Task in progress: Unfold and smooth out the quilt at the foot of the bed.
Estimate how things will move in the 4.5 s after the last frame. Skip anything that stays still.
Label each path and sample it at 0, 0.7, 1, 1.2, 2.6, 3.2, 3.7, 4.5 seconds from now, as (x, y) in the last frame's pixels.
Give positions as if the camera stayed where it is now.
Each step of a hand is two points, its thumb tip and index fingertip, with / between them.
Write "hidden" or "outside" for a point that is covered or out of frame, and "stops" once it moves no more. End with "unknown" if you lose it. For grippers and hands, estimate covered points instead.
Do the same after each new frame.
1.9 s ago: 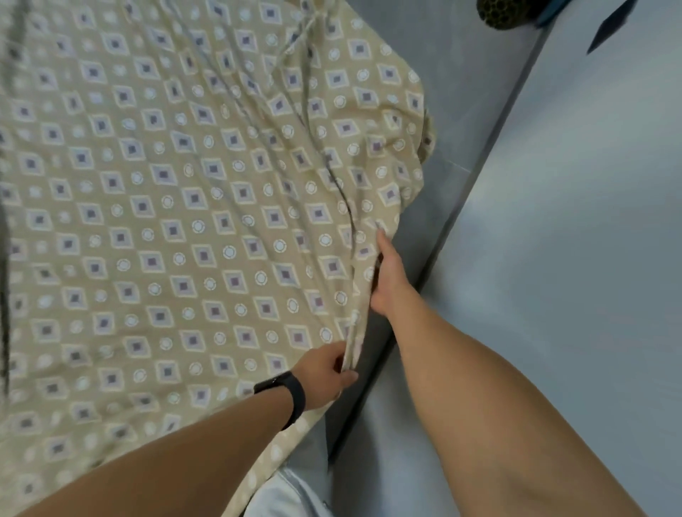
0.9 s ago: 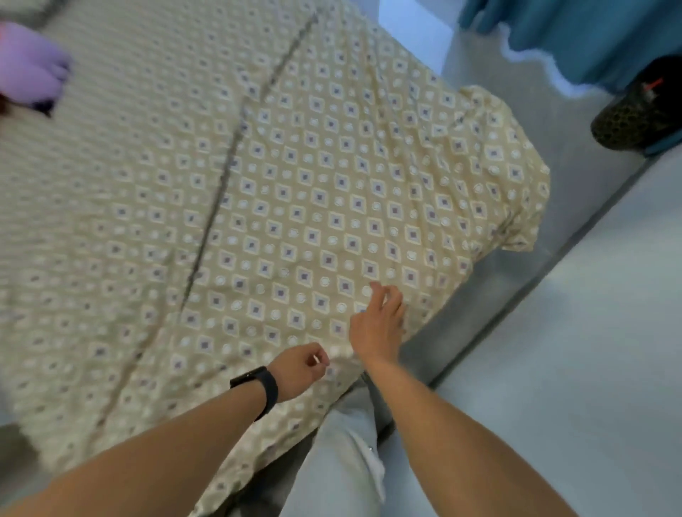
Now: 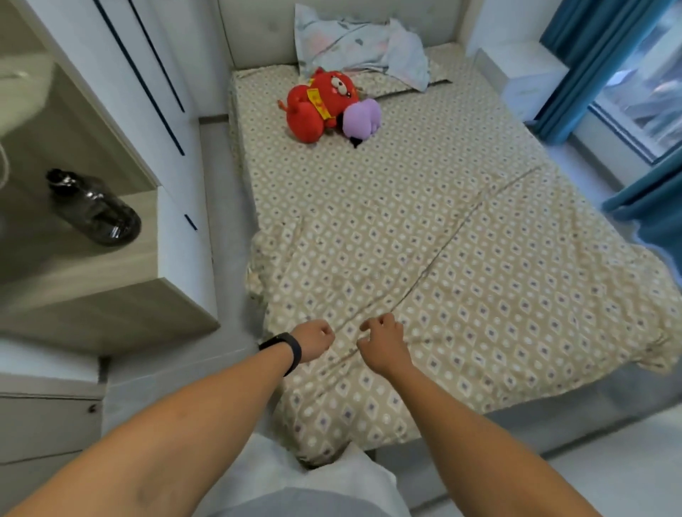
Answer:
beige diamond-patterned quilt: (453, 288) (453, 288) (453, 288) (453, 288) (453, 288) (309, 318) (294, 312) (314, 306)
left hand: (333, 334)/(332, 344) (243, 361)/(236, 366) (261, 395)/(262, 400) (304, 381)/(311, 382) (287, 340)/(291, 341) (272, 261)/(277, 266) (229, 247)/(230, 243) (294, 368)/(301, 365)
right hand: (362, 336)/(364, 327) (271, 406)/(279, 405) (293, 419)/(304, 413) (326, 389)/(338, 382) (289, 359)/(309, 353) (271, 322)/(278, 325) (275, 322)/(274, 320) (321, 430)/(335, 438)

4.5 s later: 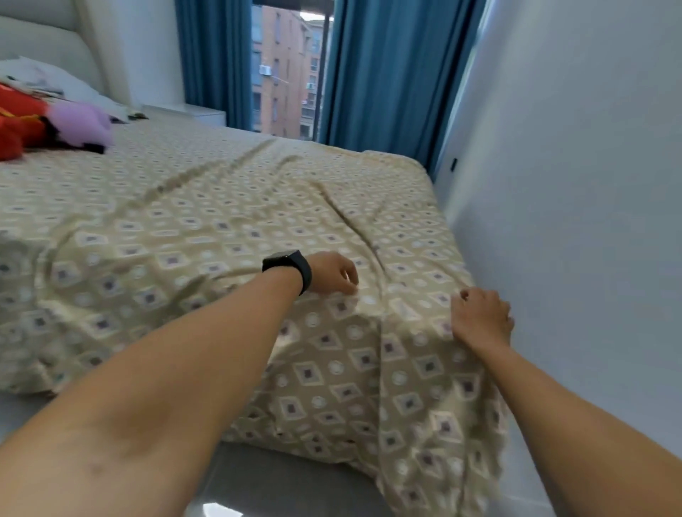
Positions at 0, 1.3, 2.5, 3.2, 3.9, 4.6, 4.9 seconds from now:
beige diamond-patterned quilt: (282, 224) (309, 218) (310, 224) (292, 228) (295, 227) (300, 225) (305, 225)
left hand: (357, 284)/(354, 283) (395, 332)/(394, 313) (138, 250)/(142, 245) (44, 261)/(53, 276) (34, 286)/(3, 290) (322, 323)/(336, 285) (342, 328)/(361, 278)
right hand: (456, 293)/(465, 294) (441, 316)/(453, 316) (252, 303)/(266, 304) (185, 286)/(182, 266) (266, 315)/(250, 268) (434, 298)/(435, 288) (480, 311)/(484, 330)

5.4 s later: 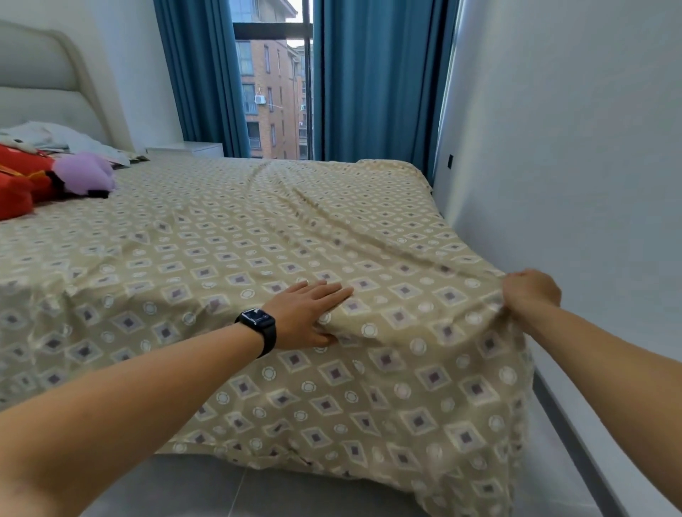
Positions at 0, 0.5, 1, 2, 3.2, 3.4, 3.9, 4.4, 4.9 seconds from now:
beige diamond-patterned quilt: (293, 235) (291, 239) (285, 243) (286, 240) (290, 246) (291, 244) (294, 244) (292, 247) (284, 246)
left hand: (336, 337)/(351, 284) (336, 337)/(352, 289) (288, 315)/(290, 311) (262, 337)/(259, 302) (344, 347)/(374, 296) (343, 347)/(374, 297) (343, 346)/(372, 297) (341, 346)/(371, 299) (264, 334)/(291, 296)
right hand: (514, 277)/(513, 290) (468, 276)/(470, 284) (388, 322)/(388, 321) (429, 336)/(434, 321) (496, 323)/(487, 341) (514, 330)/(511, 339) (478, 288)/(484, 310) (500, 317)/(499, 323) (317, 336)/(318, 307)

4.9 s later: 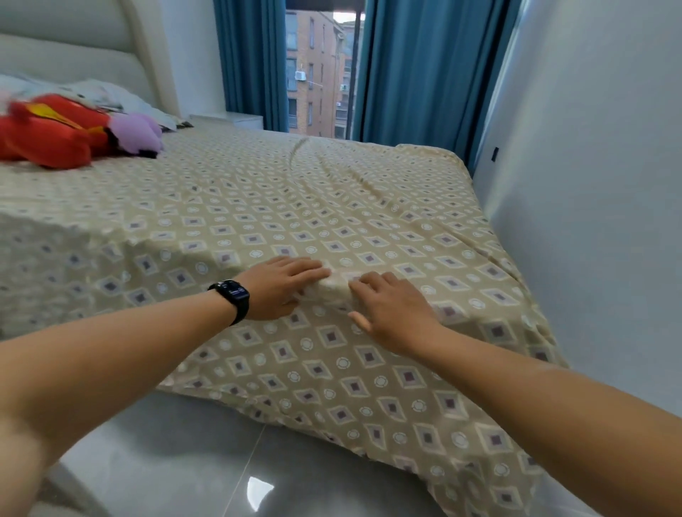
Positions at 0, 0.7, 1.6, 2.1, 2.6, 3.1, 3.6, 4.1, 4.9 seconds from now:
beige diamond-patterned quilt: (325, 219) (318, 219) (339, 229) stops
left hand: (297, 302)/(326, 269) (194, 290)/(215, 281) (292, 235)/(292, 231) (346, 244)/(346, 226) (405, 207)/(389, 217) outside outside/(475, 15) outside (465, 10)/(459, 25)
right hand: (350, 310)/(353, 282) (338, 301)/(323, 286) (320, 256)/(324, 242) (364, 234)/(374, 220) (461, 198)/(455, 218) outside outside/(473, 25) outside/(463, 15) (443, 0)/(432, 18)

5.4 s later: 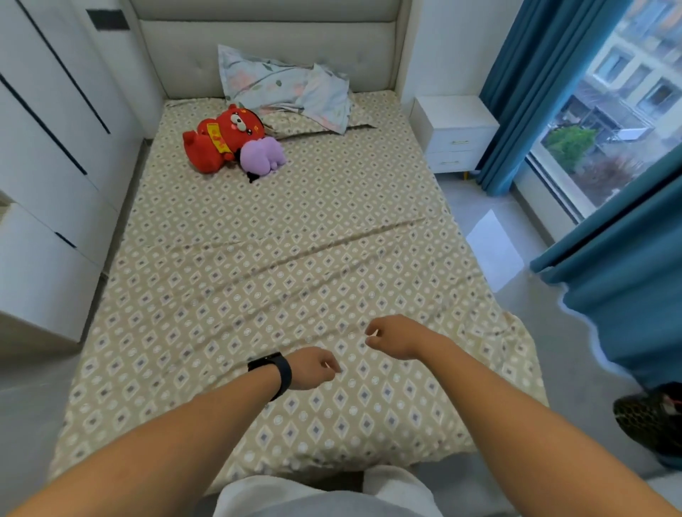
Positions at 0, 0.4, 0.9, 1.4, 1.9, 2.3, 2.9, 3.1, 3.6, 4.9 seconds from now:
beige diamond-patterned quilt: (298, 330) (298, 330) (298, 330) (298, 330) (298, 330) (298, 330) (351, 322) (352, 325) (356, 327) (333, 331)
left hand: (335, 367)/(339, 368) (440, 366)/(440, 366) (502, 309)/(500, 308) (557, 328)/(564, 326) (564, 354)/(559, 352) (567, 393)/(564, 390) (527, 422)/(536, 422) (555, 445)/(558, 444) (540, 416)/(529, 435) (540, 343)/(539, 352)
right hand: (366, 337)/(367, 330) (462, 324)/(454, 317) (524, 281)/(508, 276) (572, 282)/(552, 281) (568, 303)/(547, 306) (544, 363)/(522, 359) (526, 386)/(520, 394) (551, 404)/(548, 414) (542, 394)/(523, 393) (528, 323)/(518, 322)

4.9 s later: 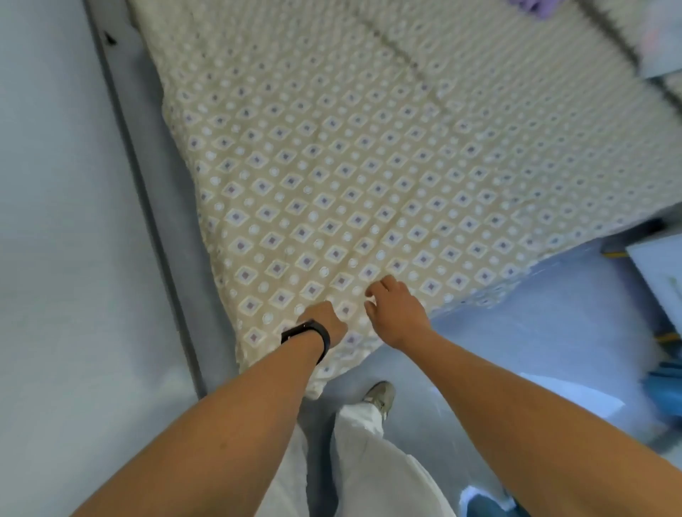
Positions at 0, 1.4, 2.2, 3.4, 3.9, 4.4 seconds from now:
beige diamond-patterned quilt: (330, 139) (330, 139) (338, 181) (318, 185) (335, 184) (361, 166)
left hand: (339, 319)/(328, 323) (474, 221)/(473, 232) (378, 318)/(376, 318) (236, 361)/(239, 362) (289, 322)/(261, 314) (416, 281)/(384, 269)
right hand: (367, 298)/(369, 291) (521, 200)/(515, 198) (428, 300)/(412, 298) (302, 317)/(310, 311) (337, 299)/(339, 295) (486, 240)/(488, 238)

